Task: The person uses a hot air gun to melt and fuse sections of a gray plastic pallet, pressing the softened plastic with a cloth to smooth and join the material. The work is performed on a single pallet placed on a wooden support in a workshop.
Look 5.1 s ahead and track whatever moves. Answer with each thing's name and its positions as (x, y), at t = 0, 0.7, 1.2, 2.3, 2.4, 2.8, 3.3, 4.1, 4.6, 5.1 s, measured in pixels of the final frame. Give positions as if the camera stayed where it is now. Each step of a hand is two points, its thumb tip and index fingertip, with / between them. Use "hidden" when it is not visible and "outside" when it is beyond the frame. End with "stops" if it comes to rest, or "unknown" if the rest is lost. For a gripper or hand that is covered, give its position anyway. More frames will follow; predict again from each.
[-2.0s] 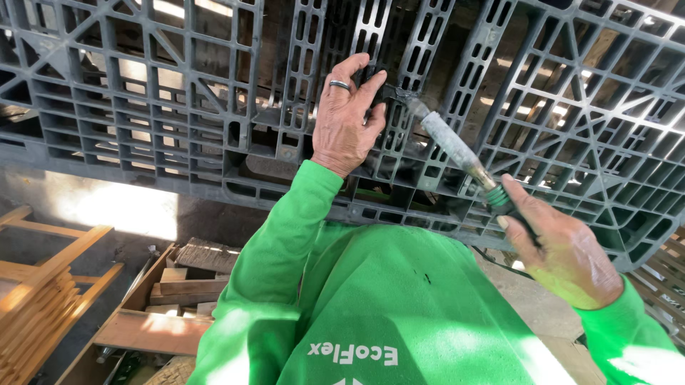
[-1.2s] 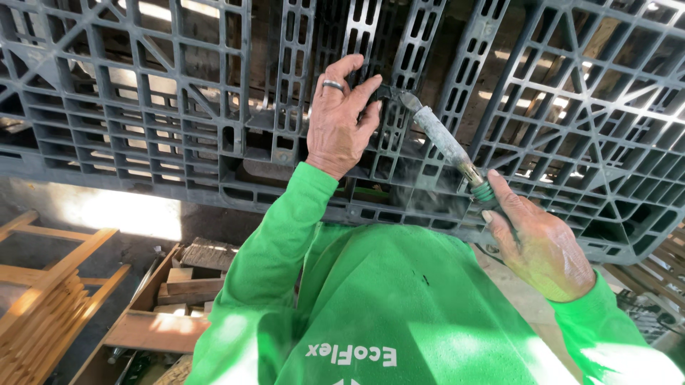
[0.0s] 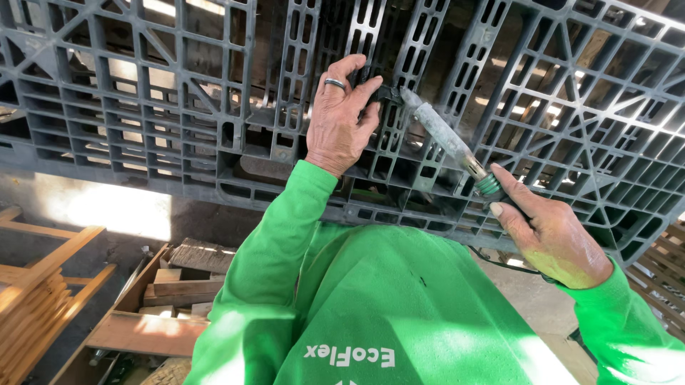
green-handled plastic welding iron: (468, 160) (447, 169) (426, 178) (420, 169) (419, 170) (425, 173) (423, 171) (429, 171) (437, 172) (427, 161)
black plastic filler strip: (383, 93) (394, 84) (402, 77) (410, 69) (411, 70) (415, 73) (415, 70) (419, 71) (407, 68) (407, 63)
left hand: (375, 106)/(378, 81) (367, 98)/(376, 73) (392, 81)/(394, 70) (403, 74)/(406, 73) (406, 76)/(406, 77) (411, 75)/(406, 76) (410, 72)/(400, 78) (412, 70)/(405, 71) (405, 82)/(409, 62) (407, 73)/(414, 58)
right hand: (495, 214)/(496, 169) (469, 216)/(476, 173) (418, 233)/(447, 198) (409, 224)/(433, 193) (409, 225)/(431, 193) (417, 227)/(438, 195) (418, 223)/(435, 197) (420, 221)/(441, 196) (414, 228)/(454, 194) (400, 218)/(438, 186)

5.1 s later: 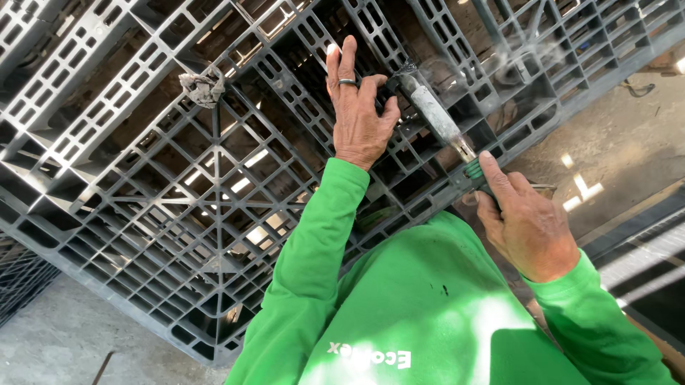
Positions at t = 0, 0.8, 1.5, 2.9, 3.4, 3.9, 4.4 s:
black plastic filler strip: (384, 92) (389, 70) stops
left hand: (390, 97)/(385, 85) (386, 76)/(384, 78) (387, 77)/(386, 80) (390, 75)/(387, 81) stops

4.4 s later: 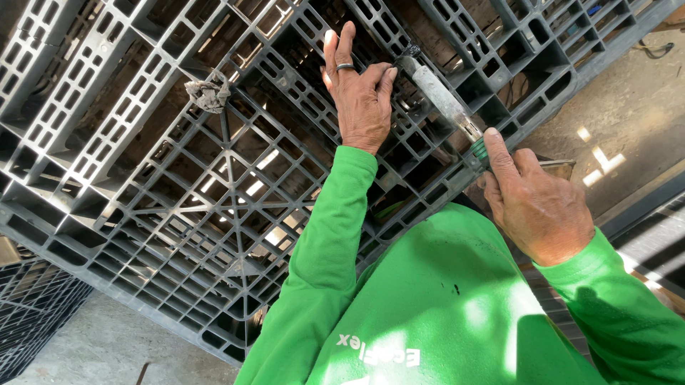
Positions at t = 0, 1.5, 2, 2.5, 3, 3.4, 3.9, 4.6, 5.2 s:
green-handled plastic welding iron: (467, 126) (468, 123) (466, 121) (463, 122) (467, 127) (513, 136) (522, 88) (518, 88) (446, 131)
black plastic filler strip: (396, 64) (395, 64) (393, 71) (390, 71) (382, 81) (369, 84) (310, 132) (209, 146) (168, 131)
left hand: (397, 70)/(394, 74) (395, 71)/(394, 73) (391, 75)/(390, 78) (392, 74)/(392, 78) (389, 80)/(388, 79) (380, 76)/(377, 74) (315, 140)/(306, 131) (205, 152)/(203, 152) (153, 131)/(154, 129)
right hand: (486, 181)/(491, 132) (489, 182)/(494, 129) (489, 173)/(492, 127) (488, 175)/(488, 128) (494, 178)/(494, 131) (525, 193)/(525, 161) (555, 142)/(549, 101) (563, 136)/(559, 93) (478, 177)/(475, 138)

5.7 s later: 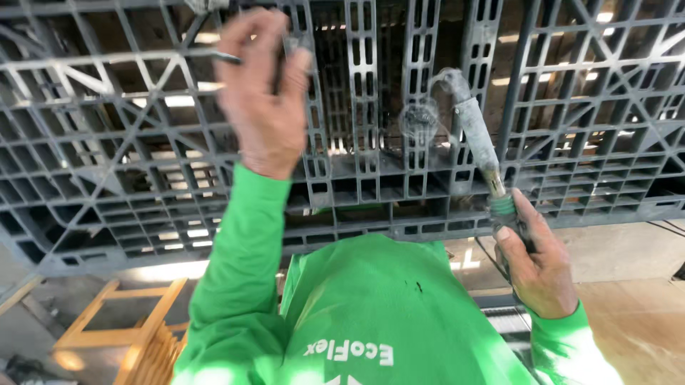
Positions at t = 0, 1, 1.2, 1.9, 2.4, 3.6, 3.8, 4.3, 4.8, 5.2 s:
green-handled plastic welding iron: (492, 176) (510, 177) (510, 175) (518, 173) (533, 166) (556, 142) (549, 137) (540, 124) (540, 103) (510, 70)
black plastic filler strip: (279, 66) (436, 141) hidden hidden hidden hidden hidden hidden hidden hidden
left hand: (301, 59)/(283, 26) (444, 153)/(425, 111) (420, 140)/(408, 104) (417, 131)/(410, 107) (416, 132)/(411, 109) (439, 159)/(416, 133) (438, 160)/(412, 134) (434, 158)/(406, 130) (430, 156)/(401, 127) (427, 156)/(399, 128)
right hand: (503, 233)/(514, 194) (536, 231)/(538, 192) (538, 231)/(541, 190) (551, 227)/(551, 182) (573, 216)/(567, 169) (614, 184)/(592, 128) (615, 181)/(589, 126) (605, 172)/(571, 111) (617, 132)/(587, 86) (596, 78)/(548, 42)

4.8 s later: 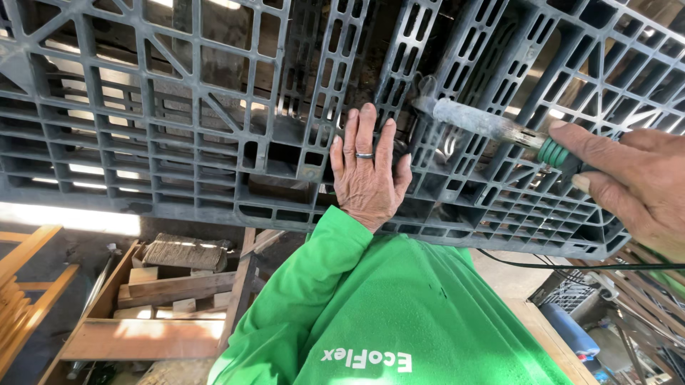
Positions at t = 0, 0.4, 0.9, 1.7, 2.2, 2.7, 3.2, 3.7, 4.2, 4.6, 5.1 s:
green-handled plastic welding iron: (519, 136) (507, 96) (499, 100) (494, 190) (502, 189) (500, 184) (493, 183) (495, 184) (497, 184) stops
left hand: (407, 157)/(390, 119) (405, 157)/(387, 119) (407, 157)/(389, 121) (422, 164)/(401, 126) (435, 171)/(403, 131) stops
right hand: (574, 180)/(561, 133) (577, 128)/(548, 82) (578, 124)/(542, 83) (513, 236)/(520, 200) (521, 234)/(528, 194) (520, 232)/(525, 189) (513, 232)/(521, 189) (513, 232)/(523, 190) (514, 233)/(523, 190) (516, 232)/(525, 190) (520, 235)/(527, 191)

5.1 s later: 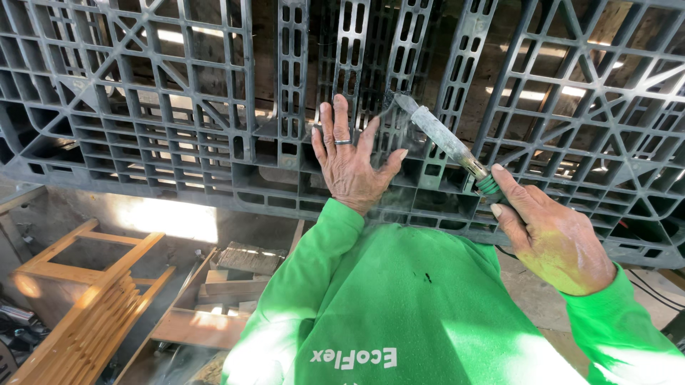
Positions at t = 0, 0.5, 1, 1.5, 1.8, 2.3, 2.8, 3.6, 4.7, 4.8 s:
green-handled plastic welding iron: (469, 161) (470, 155) (465, 155) (469, 158) (477, 145) (478, 149) (483, 134) (487, 158) (499, 172) (501, 173)
left hand: (404, 152)/(377, 121) (404, 152)/(375, 122) (404, 153)/(375, 123) (384, 142)/(371, 116) (383, 136)/(367, 111) (382, 136)/(369, 113) (381, 138)/(366, 115) outside (468, 26)/(428, 36) (467, 16)/(426, 29)
right hand: (497, 215)/(498, 165) (497, 208)/(497, 158) (492, 207)/(490, 156) (504, 207)/(495, 159) (514, 190)/(505, 146) (514, 195)/(506, 149) (515, 192)/(513, 145) (481, 215)/(503, 181) (476, 229)/(509, 200) (479, 229)/(512, 201)

